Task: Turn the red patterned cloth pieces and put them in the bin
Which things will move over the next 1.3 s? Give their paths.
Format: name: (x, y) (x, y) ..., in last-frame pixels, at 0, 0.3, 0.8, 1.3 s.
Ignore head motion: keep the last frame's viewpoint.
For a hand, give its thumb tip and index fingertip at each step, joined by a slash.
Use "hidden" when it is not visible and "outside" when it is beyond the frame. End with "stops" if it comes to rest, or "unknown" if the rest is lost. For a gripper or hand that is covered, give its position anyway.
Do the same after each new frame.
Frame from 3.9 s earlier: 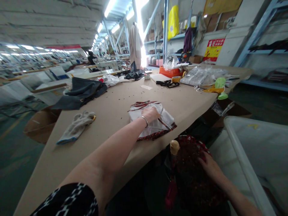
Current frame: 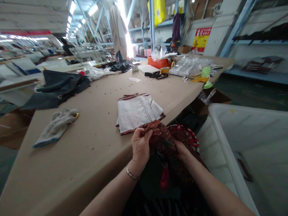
red patterned cloth piece with white lining: (161, 138) (158, 139) (162, 135) (183, 157)
left hand: (151, 131)/(147, 133) (161, 150)/(157, 140) (141, 122)/(140, 119) (124, 136)/(128, 133)

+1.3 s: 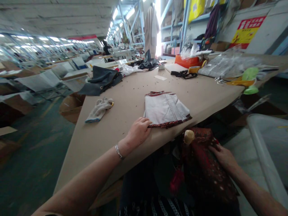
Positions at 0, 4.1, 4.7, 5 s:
red patterned cloth piece with white lining: (205, 165) (209, 174) hidden hidden
red patterned cloth piece with white lining: (162, 109) (235, 125) (204, 172) (204, 172)
left hand: (150, 128)/(153, 126) (171, 119)/(171, 119) (164, 120)/(164, 123) (162, 117)/(164, 119)
right hand: (209, 146)/(210, 147) (234, 123)/(223, 124) (205, 132)/(200, 129) (170, 115)/(167, 115)

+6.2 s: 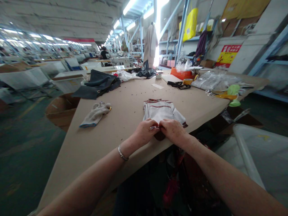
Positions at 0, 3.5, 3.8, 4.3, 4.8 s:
red patterned cloth piece with white lining: (160, 116) (193, 133) (178, 143) (191, 131) (207, 163)
left hand: (158, 128)/(158, 128) (180, 128)/(180, 126) (171, 137)/(172, 135) (181, 126)/(180, 125) (157, 128)/(160, 127)

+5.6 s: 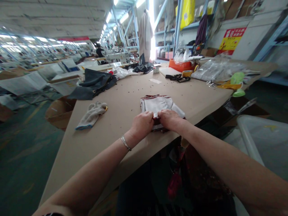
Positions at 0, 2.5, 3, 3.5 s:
red patterned cloth piece with white lining: (156, 109) (180, 142) (187, 134) (206, 169)
left hand: (151, 119)/(151, 120) (171, 138)/(167, 141) (168, 121)/(168, 118) (149, 132)/(152, 130)

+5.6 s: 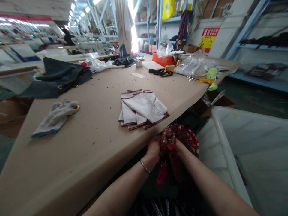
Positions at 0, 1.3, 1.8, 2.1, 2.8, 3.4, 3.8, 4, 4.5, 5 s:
red patterned cloth piece with white lining: hidden (166, 142) (166, 148) (163, 148) (179, 118) (185, 158) (185, 167) stops
red patterned cloth piece with white lining: (145, 107) (145, 107) (145, 107) (145, 107) (145, 106) (144, 105) (145, 107) (142, 107) (141, 107) (143, 120)

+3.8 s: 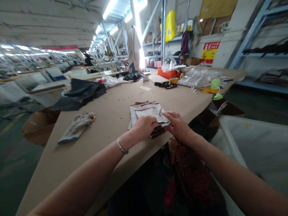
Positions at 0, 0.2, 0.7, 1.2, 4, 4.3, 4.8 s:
red patterned cloth piece with white lining: (152, 118) (149, 118) (148, 118) (151, 130) hidden (174, 152) (166, 153)
left hand: (156, 122)/(156, 128) (145, 125)/(148, 128) (135, 124)/(137, 124) (149, 148)/(147, 152) unknown
right hand: (165, 125)/(161, 116) (158, 123)/(157, 123) (166, 126)/(161, 124) (160, 146)/(154, 134) unknown

